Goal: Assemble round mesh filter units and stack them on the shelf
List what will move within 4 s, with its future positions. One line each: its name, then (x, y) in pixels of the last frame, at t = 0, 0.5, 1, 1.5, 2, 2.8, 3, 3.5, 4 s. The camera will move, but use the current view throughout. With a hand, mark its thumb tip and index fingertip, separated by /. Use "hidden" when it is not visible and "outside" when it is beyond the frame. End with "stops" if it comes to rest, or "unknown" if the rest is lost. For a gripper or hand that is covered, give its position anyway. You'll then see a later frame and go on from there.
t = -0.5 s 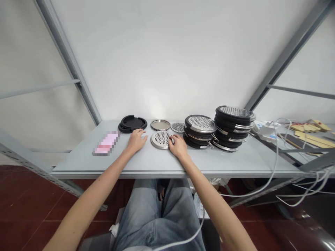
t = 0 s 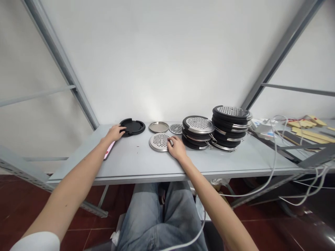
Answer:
round black plastic holder: (131, 125) (129, 125) (129, 121) (137, 141) (133, 144) (144, 143) (144, 144) (144, 144) (145, 142)
left hand: (124, 131)/(125, 128) (126, 131)/(127, 131) (133, 130)/(132, 130) (143, 150)/(139, 150) (142, 149)/(142, 147) (145, 142)/(149, 137) (147, 142)/(149, 135) (148, 145)/(151, 141) (147, 144)/(145, 135)
right hand: (169, 142)/(167, 139) (169, 142)/(167, 139) (164, 145)/(164, 137) (159, 151)/(161, 141) (159, 151)/(161, 141) (158, 150)/(158, 145) (156, 152)/(157, 147) (157, 150)/(156, 142) (156, 153)/(161, 137)

